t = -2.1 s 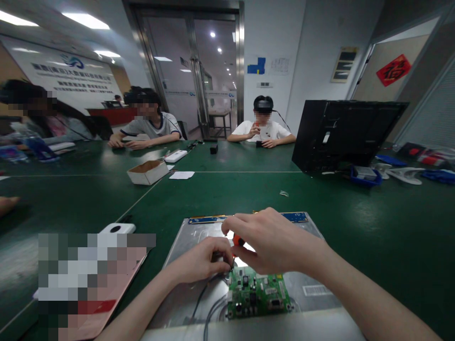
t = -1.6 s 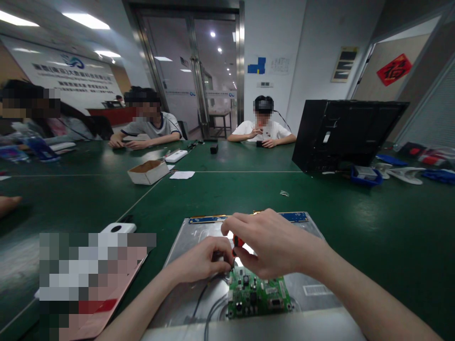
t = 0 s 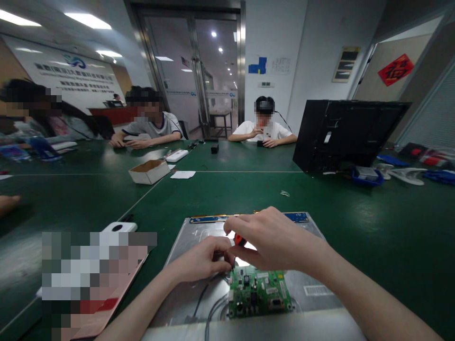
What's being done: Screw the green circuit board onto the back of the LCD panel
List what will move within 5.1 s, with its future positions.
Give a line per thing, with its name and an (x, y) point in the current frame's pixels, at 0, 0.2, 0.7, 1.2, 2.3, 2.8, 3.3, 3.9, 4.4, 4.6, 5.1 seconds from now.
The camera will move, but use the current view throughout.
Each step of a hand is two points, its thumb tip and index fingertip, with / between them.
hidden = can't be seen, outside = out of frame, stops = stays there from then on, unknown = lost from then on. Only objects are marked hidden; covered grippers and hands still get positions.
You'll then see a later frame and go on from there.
right hand: (234, 246)/(233, 241) (242, 255)/(231, 246) (234, 246)/(233, 241) (236, 246)/(231, 239) (240, 250)/(230, 242) (241, 254)/(232, 246) (238, 250)/(233, 243) (236, 249)/(232, 242) (236, 246)/(232, 240) (239, 252)/(233, 244) (234, 247)/(233, 241)

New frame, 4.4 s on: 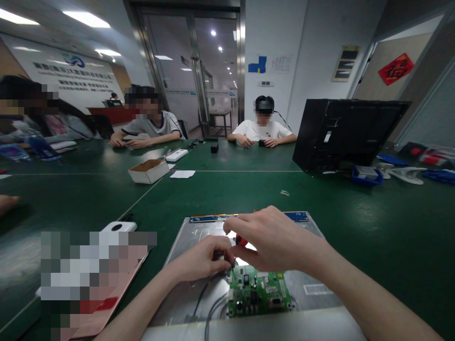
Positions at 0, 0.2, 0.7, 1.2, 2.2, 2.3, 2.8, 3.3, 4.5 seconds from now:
right hand: (236, 246)/(231, 239) (239, 251)/(233, 244) (233, 246)/(233, 241) (238, 249)/(230, 242) (239, 252)/(232, 244) (242, 254)/(232, 246) (238, 254)/(232, 246) (235, 249)/(232, 242) (230, 247)/(232, 244)

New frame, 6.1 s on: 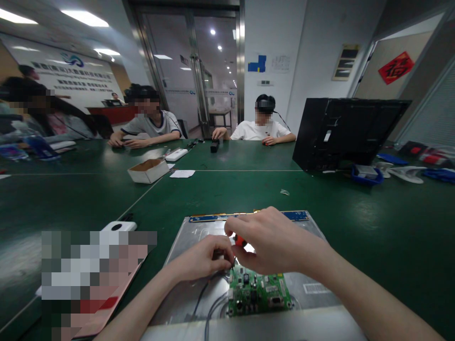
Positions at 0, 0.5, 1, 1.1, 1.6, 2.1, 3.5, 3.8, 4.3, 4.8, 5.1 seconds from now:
right hand: (237, 247)/(234, 242) (230, 248)/(246, 251) (233, 261)/(238, 254) (230, 258)/(243, 253) (239, 254)/(235, 248) (238, 248)/(237, 243) (238, 247)/(238, 247) (239, 256)/(237, 249) (237, 247)/(238, 244) (232, 261)/(241, 252) (238, 248)/(238, 245)

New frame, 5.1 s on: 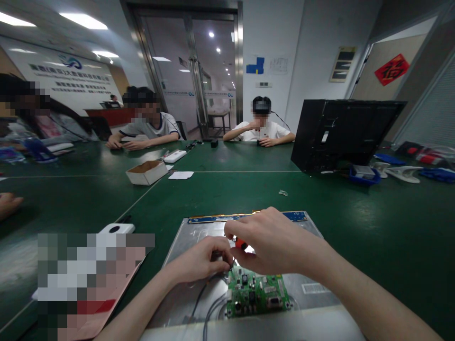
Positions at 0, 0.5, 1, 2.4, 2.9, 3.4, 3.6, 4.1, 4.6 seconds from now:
right hand: (236, 249)/(236, 246) (233, 250)/(239, 247) (235, 256)/(233, 246) (233, 260)/(235, 249) (235, 257)/(233, 248) (236, 255)/(231, 245) (229, 256)/(233, 245) (232, 249)/(229, 238) (234, 248)/(227, 236)

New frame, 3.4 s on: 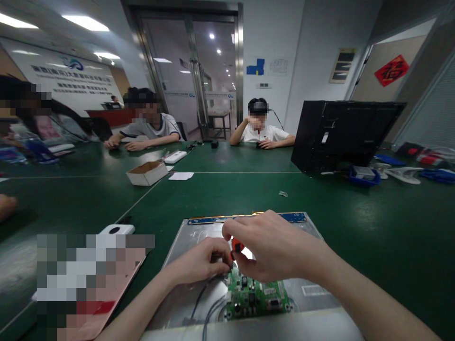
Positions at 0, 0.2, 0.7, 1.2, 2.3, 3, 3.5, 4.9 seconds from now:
right hand: (236, 256)/(231, 246) (229, 257)/(233, 246) (232, 250)/(229, 239) (234, 250)/(227, 237) (237, 256)/(229, 245) (233, 257)/(234, 250) (233, 255)/(233, 245) (235, 254)/(231, 244)

